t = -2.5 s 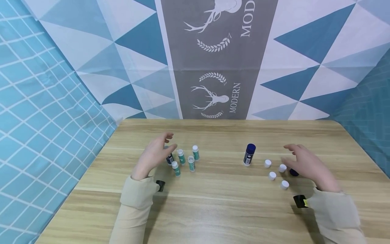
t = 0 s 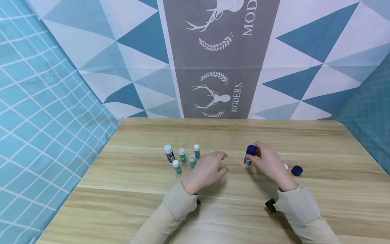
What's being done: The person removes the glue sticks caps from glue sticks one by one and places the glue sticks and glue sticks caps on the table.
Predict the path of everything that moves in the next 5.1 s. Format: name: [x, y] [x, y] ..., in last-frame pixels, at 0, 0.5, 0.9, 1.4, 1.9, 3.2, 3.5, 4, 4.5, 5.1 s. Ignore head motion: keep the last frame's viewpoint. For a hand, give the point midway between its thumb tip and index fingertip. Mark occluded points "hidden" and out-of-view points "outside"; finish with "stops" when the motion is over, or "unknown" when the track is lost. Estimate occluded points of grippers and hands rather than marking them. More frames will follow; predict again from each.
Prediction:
dark blue glue stick: [249, 159] [243, 162] [237, 165] [232, 162] [227, 161] [224, 156] stops
dark blue glue stick cap: [252, 150] [247, 152] [242, 155] [239, 155] [240, 158] [240, 156] [240, 157] [241, 157] [243, 157] [244, 157]
left hand: [224, 163] [227, 163] [231, 165] [232, 166] [227, 165] [226, 159] stops
right hand: [246, 153] [242, 156] [235, 159] [232, 159] [231, 160] [230, 157] [230, 158] stops

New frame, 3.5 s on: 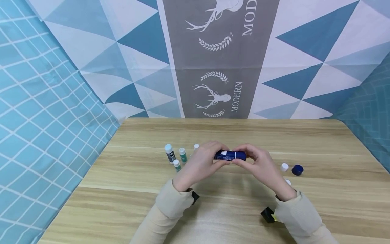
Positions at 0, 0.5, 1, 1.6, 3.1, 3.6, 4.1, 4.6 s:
dark blue glue stick: [225, 155] [225, 156] [225, 155] [225, 155] [222, 155] [205, 152] [187, 148] [173, 150]
dark blue glue stick cap: [241, 156] [241, 156] [243, 156] [244, 156] [256, 154] [272, 157] [284, 164] [288, 167]
left hand: [226, 158] [226, 158] [226, 158] [224, 158] [220, 157] [205, 153] [186, 149] [171, 151]
right hand: [230, 157] [230, 158] [231, 158] [233, 157] [245, 155] [261, 159] [274, 166] [279, 170]

